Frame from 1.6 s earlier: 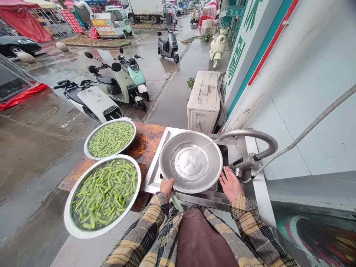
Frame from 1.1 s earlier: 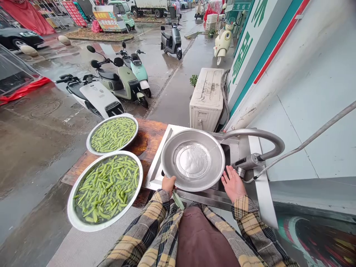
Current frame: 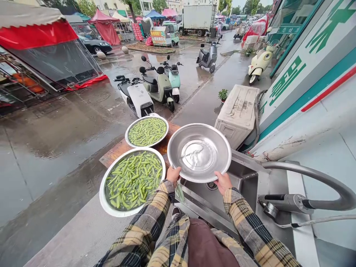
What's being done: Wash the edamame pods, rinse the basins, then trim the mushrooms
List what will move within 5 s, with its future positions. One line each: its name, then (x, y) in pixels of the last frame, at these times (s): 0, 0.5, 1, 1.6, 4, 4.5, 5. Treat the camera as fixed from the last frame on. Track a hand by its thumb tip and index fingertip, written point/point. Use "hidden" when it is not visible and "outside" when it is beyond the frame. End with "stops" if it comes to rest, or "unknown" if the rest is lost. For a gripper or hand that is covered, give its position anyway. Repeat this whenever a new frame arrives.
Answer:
steel basin: (199, 153) (186, 145) stops
green-handled scissors: (179, 191) (175, 188) (172, 196) (173, 200) hidden hidden hidden
left hand: (182, 168)/(180, 166) (173, 161)/(171, 162) (170, 163)/(170, 167) (156, 168)/(161, 168) (126, 178)/(123, 169) (123, 175)/(126, 167) (130, 179)/(129, 166)
right hand: (214, 171)/(214, 170) (202, 156)/(203, 155) (200, 151)/(202, 151) (175, 192)/(175, 184) (138, 170)/(146, 159) (131, 177)/(135, 165) (131, 172)/(141, 163)

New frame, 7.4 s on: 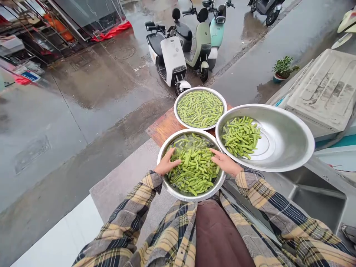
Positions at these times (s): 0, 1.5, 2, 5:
handful of edamame pods: (192, 163) (188, 150) (236, 127) hidden
left hand: (181, 160)/(177, 148) (193, 165)/(186, 144) (243, 149)/(240, 117) (283, 131)/(261, 116)
right hand: (211, 158)/(208, 148) (187, 153)/(190, 141) (236, 130)/(240, 117) (278, 128)/(279, 118)

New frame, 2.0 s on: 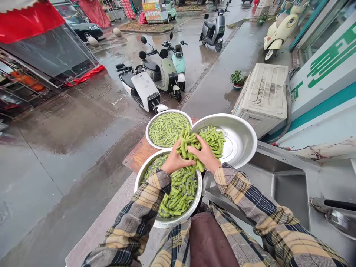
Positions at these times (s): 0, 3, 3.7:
left hand: (196, 162)/(189, 136) (223, 139)/(211, 129) (159, 168)/(156, 161)
right hand: (188, 147)/(193, 134) (222, 136)/(223, 127) (162, 174)/(157, 167)

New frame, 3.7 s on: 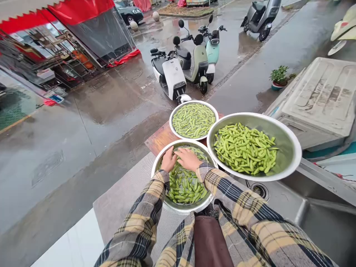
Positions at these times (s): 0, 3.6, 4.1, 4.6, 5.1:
handful of edamame pods: hidden (185, 188) (197, 163) hidden hidden
left hand: (177, 154)/(175, 147) (185, 180)/(187, 177) (195, 161)/(195, 154) (223, 152)/(223, 140) (187, 164)/(190, 161)
right hand: (180, 161)/(176, 153) (184, 183)/(185, 180) (201, 163)/(198, 157) (244, 149)/(239, 141) (194, 163)/(193, 156)

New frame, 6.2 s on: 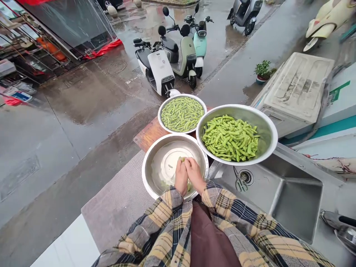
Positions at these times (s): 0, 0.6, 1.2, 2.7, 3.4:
left hand: (190, 163)/(193, 158) (180, 143)/(181, 138) unknown
right hand: (186, 161)/(182, 161) (208, 160)/(201, 154) (192, 192)/(190, 188) (194, 174)/(193, 169) (183, 197)/(179, 201)

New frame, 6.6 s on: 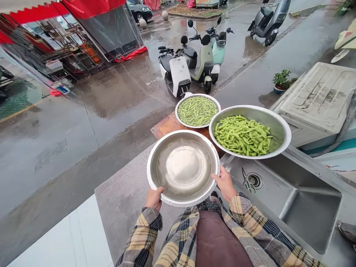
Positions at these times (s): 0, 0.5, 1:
steel basin: (184, 168) (192, 194) (260, 234)
left hand: (164, 190)/(162, 182) (173, 217)/(169, 205) unknown
right hand: (212, 175)/(212, 166) (238, 210)/(236, 194) outside/(312, 248)

